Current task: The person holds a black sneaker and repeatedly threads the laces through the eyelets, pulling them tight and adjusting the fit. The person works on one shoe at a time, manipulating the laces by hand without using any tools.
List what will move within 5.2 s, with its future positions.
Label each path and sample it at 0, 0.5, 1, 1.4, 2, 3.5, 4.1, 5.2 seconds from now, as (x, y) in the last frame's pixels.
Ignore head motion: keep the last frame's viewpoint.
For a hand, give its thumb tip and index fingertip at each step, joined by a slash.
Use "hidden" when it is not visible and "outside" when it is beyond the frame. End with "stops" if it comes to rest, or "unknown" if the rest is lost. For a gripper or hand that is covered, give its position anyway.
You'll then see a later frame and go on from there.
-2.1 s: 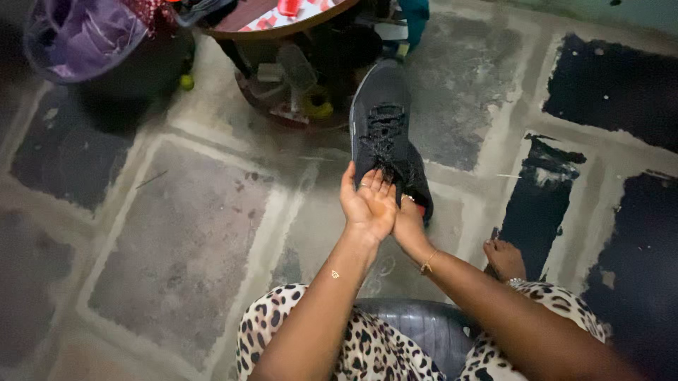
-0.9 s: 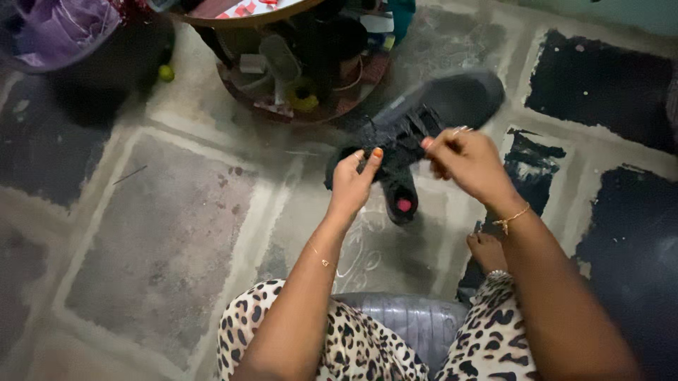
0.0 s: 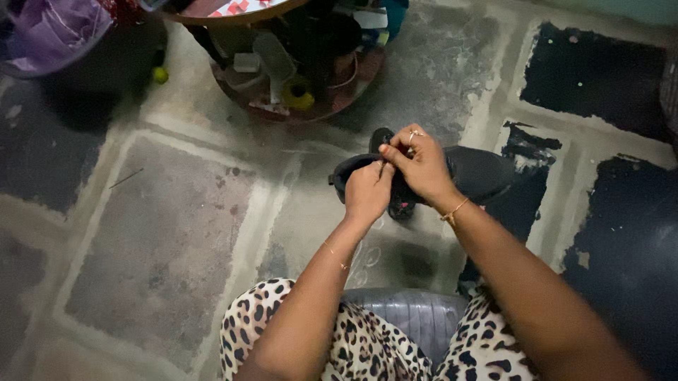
black lace-up sneaker: (426, 177) (428, 189) (435, 193) (443, 200) (437, 198) (422, 174) (415, 182) (421, 170)
left hand: (391, 163)/(387, 173) (403, 162)/(394, 181) (410, 168)/(401, 186) (419, 174)/(408, 193) (413, 172)/(405, 189) (397, 166)/(398, 173) (401, 165)/(397, 178) (396, 162)/(396, 171)
right hand: (382, 150)/(392, 152) (407, 118)/(417, 127) (455, 96)/(454, 102) (503, 82)/(503, 91) (508, 83)/(510, 87) (384, 146)/(410, 163) (398, 133)/(414, 151) (439, 98)/(428, 109)

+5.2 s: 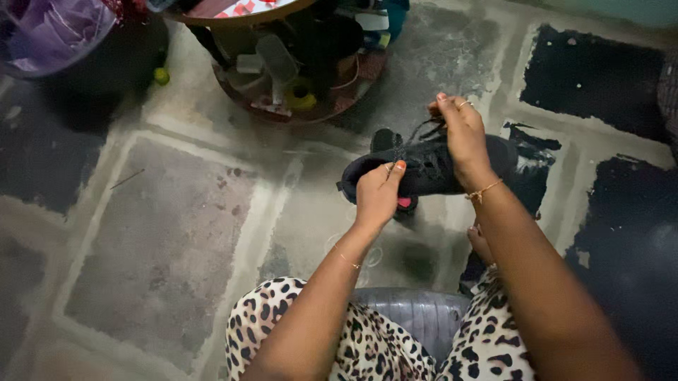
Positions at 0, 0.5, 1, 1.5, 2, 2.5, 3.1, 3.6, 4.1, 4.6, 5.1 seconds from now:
black lace-up sneaker: (426, 169) (412, 153) (410, 124) (408, 125) (400, 130) (390, 121) (370, 112) (384, 123) (410, 141) (392, 129) (374, 125)
left hand: (402, 162)/(401, 171) (362, 142)/(385, 171) (348, 142)/(377, 167) (388, 152)/(388, 170) (352, 143)/(374, 158) (336, 135)/(367, 160) (335, 136)/(358, 137) (359, 139)/(373, 147) (380, 148)/(383, 157) (357, 140)/(356, 161) (339, 137)/(342, 159)
right hand: (445, 98)/(433, 108) (439, 110)/(420, 123) (393, 160)/(409, 154) (390, 166)/(398, 157) (382, 176)/(390, 168) (400, 185)/(412, 185) (414, 136)/(419, 150) (372, 168)/(382, 150) (380, 165)/(390, 160) (366, 191)/(372, 187) (350, 231)/(357, 225)

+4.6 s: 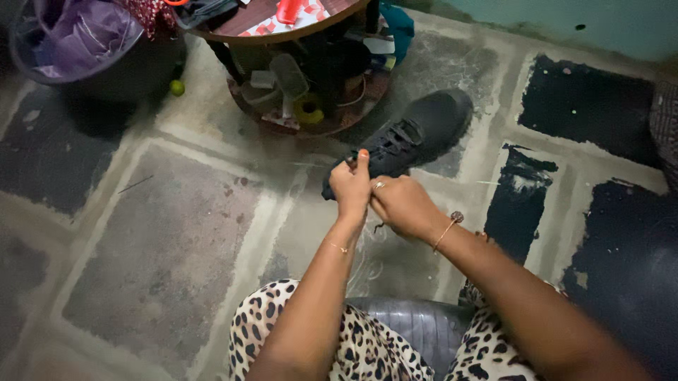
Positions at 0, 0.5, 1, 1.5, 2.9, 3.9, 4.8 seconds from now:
black lace-up sneaker: (398, 143) (381, 139) (383, 130) (386, 116) (403, 134) (416, 142) (390, 133)
left hand: (365, 152)/(362, 172) (347, 148)/(348, 170) (347, 142)/(353, 152) (336, 140)/(356, 140) (355, 150)/(364, 177) (361, 154)/(390, 175) (332, 143)/(363, 151)
right hand: (372, 200)/(378, 197) (356, 237)/(362, 231) (347, 253)/(357, 248) (378, 205)/(391, 206) (401, 168)/(399, 168) (400, 164)/(399, 156) (383, 188)/(384, 192)

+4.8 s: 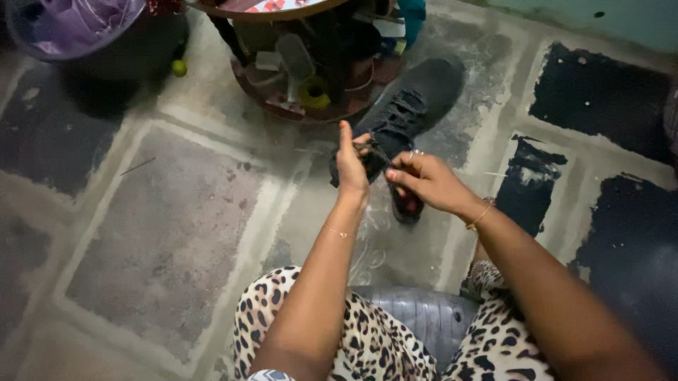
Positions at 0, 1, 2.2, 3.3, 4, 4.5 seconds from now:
black lace-up sneaker: (400, 119) (376, 91) (402, 121) (378, 125) (379, 120) (368, 118)
left hand: (341, 127)/(371, 137) (349, 128)/(357, 134) (381, 145)/(389, 145) (359, 147)/(368, 147) (363, 146)/(374, 150) (349, 142)/(359, 144)
right hand: (392, 175)/(393, 179) (394, 165)/(398, 151) (398, 157)/(397, 150) (381, 170)/(388, 149) (384, 169)/(385, 167) (376, 186)/(368, 180)

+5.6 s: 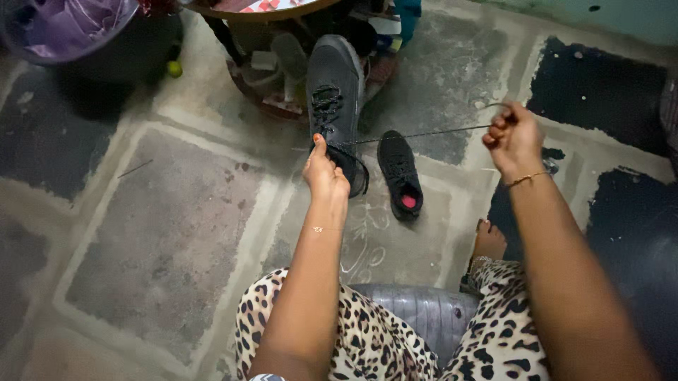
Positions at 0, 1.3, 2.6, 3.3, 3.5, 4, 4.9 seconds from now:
black lace-up sneaker: (335, 111) (382, 128) (401, 155) (392, 148) (393, 154) (419, 157) (401, 133)
left hand: (318, 135)/(326, 137) (359, 152)/(370, 153) (380, 162)/(389, 169) (377, 161)/(388, 164) (385, 166)/(398, 174) (371, 175)/(390, 161) (365, 162)/(390, 157)
right hand: (512, 101)/(509, 114) (403, 150)/(400, 148) (422, 175)/(403, 145) (392, 172)/(409, 139) (395, 173)/(416, 149) (367, 192)/(359, 186) (397, 161)/(401, 147)

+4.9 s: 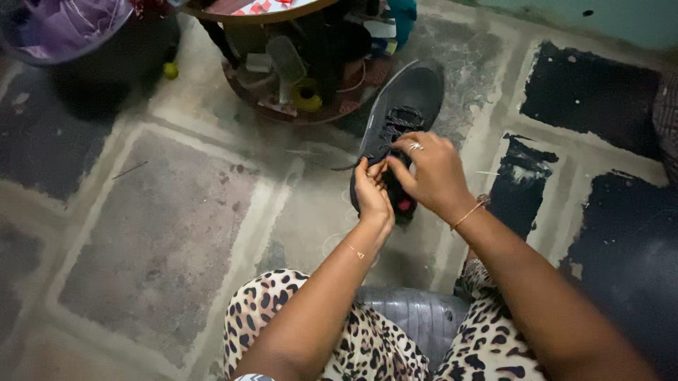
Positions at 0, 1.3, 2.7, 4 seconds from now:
black lace-up sneaker: (396, 133) (387, 173) (384, 170) (388, 165)
left hand: (361, 163)/(387, 158) (367, 174)/(358, 163) (375, 152)/(369, 155) (381, 151)/(378, 149)
right hand: (392, 162)/(396, 148) (393, 164)/(402, 150) (382, 164)/(384, 156) (382, 165)/(383, 161)

